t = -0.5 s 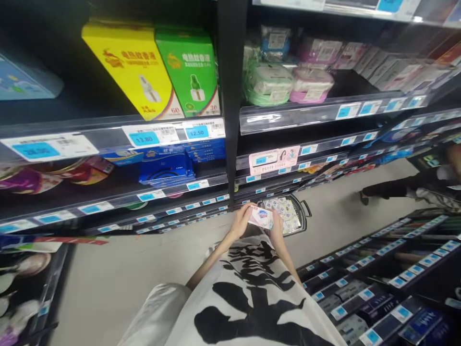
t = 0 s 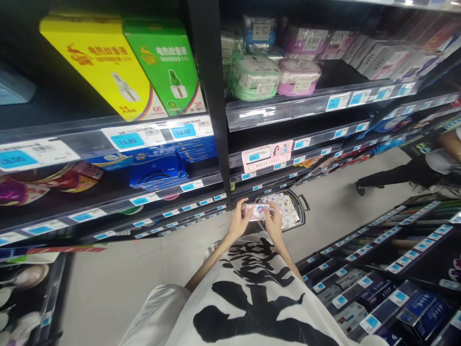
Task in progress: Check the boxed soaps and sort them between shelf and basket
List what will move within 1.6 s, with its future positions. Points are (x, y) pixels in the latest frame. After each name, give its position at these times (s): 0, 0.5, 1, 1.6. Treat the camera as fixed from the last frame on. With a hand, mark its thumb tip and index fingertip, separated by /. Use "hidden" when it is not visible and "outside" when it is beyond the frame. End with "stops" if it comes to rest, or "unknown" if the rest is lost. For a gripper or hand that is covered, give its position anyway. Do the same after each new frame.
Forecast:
pink and white soap box: (258, 211) (271, 212) (275, 214) (260, 218)
left hand: (252, 209)/(249, 199) (262, 223)/(267, 211) (268, 228)/(271, 218) (253, 212)/(252, 207)
right hand: (266, 207)/(266, 202) (280, 207)/(261, 204) (281, 210)/(269, 204) (272, 212)/(267, 210)

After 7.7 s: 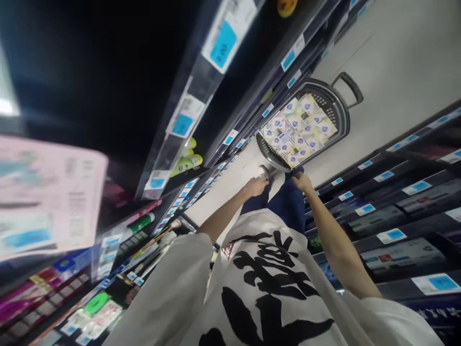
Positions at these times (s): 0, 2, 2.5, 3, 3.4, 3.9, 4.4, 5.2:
green and white soap box: hidden (295, 175) (268, 201) (210, 257) (207, 258) (214, 257) (189, 266) (190, 271)
right hand: (293, 178)/(295, 175) (288, 189)/(296, 175) unknown

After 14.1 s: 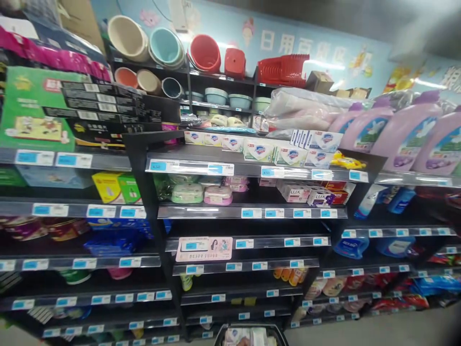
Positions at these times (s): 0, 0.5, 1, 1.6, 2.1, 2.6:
pale pink and white soap box: hidden outside outside (284, 345) (270, 335) outside

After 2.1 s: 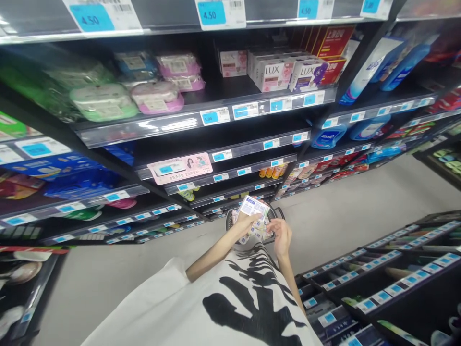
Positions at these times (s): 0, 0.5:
pale pink and white soap box: (254, 209) (267, 216)
right hand: (282, 220)/(270, 221) (262, 223)/(265, 214)

